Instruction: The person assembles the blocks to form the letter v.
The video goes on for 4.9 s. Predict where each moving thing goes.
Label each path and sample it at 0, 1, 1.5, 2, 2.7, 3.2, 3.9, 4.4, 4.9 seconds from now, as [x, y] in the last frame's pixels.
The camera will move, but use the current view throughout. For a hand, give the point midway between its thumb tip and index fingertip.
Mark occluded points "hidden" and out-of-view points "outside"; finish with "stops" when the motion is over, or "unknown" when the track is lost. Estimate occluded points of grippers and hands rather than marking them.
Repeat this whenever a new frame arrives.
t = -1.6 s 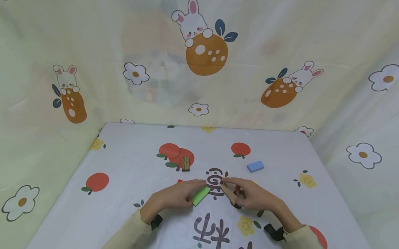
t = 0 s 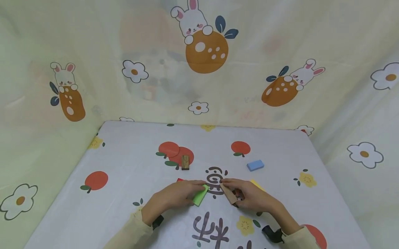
green block: [201, 196] [203, 193] [205, 190] [207, 189] stops
light wooden block: [228, 194] [224, 193] [221, 191] [219, 190] stops
left hand: [206, 194] [210, 193] [211, 192] [212, 191] [213, 190] [214, 190] [214, 187] [220, 194] [224, 204]
right hand: [234, 190] [229, 191] [226, 189] [225, 188] [225, 188] [225, 188] [226, 183] [246, 169] [260, 164]

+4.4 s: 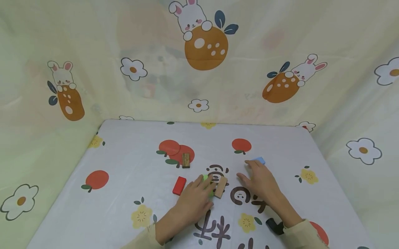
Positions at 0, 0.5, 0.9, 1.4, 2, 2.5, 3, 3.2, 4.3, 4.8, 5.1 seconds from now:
blue block: [258, 161] [255, 162] [256, 163] [256, 163] [255, 162] [254, 161] [249, 162] [247, 162] [232, 168] [229, 169] [228, 169]
left hand: [221, 192] [225, 202] [226, 206] unknown
right hand: [247, 167] [261, 161] [263, 164] [262, 164] [262, 164] [260, 162] [256, 162] [255, 162] [241, 167] [237, 169] [236, 169]

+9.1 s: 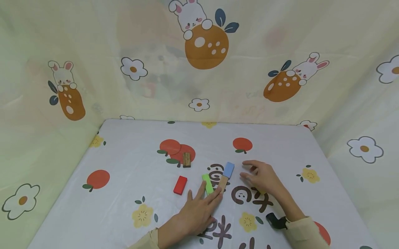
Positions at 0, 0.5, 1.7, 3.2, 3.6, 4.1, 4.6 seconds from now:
yellow block: hidden [258, 186] [259, 185] [257, 182] [253, 173] [249, 165] [245, 161]
right hand: [247, 168] [254, 174] [263, 183] [262, 179] [259, 172] [255, 165] [251, 162]

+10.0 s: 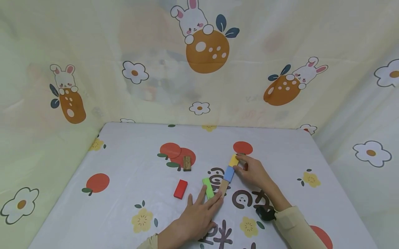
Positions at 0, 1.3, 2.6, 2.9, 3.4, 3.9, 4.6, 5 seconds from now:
right hand: [240, 161] [233, 174] [232, 176] stops

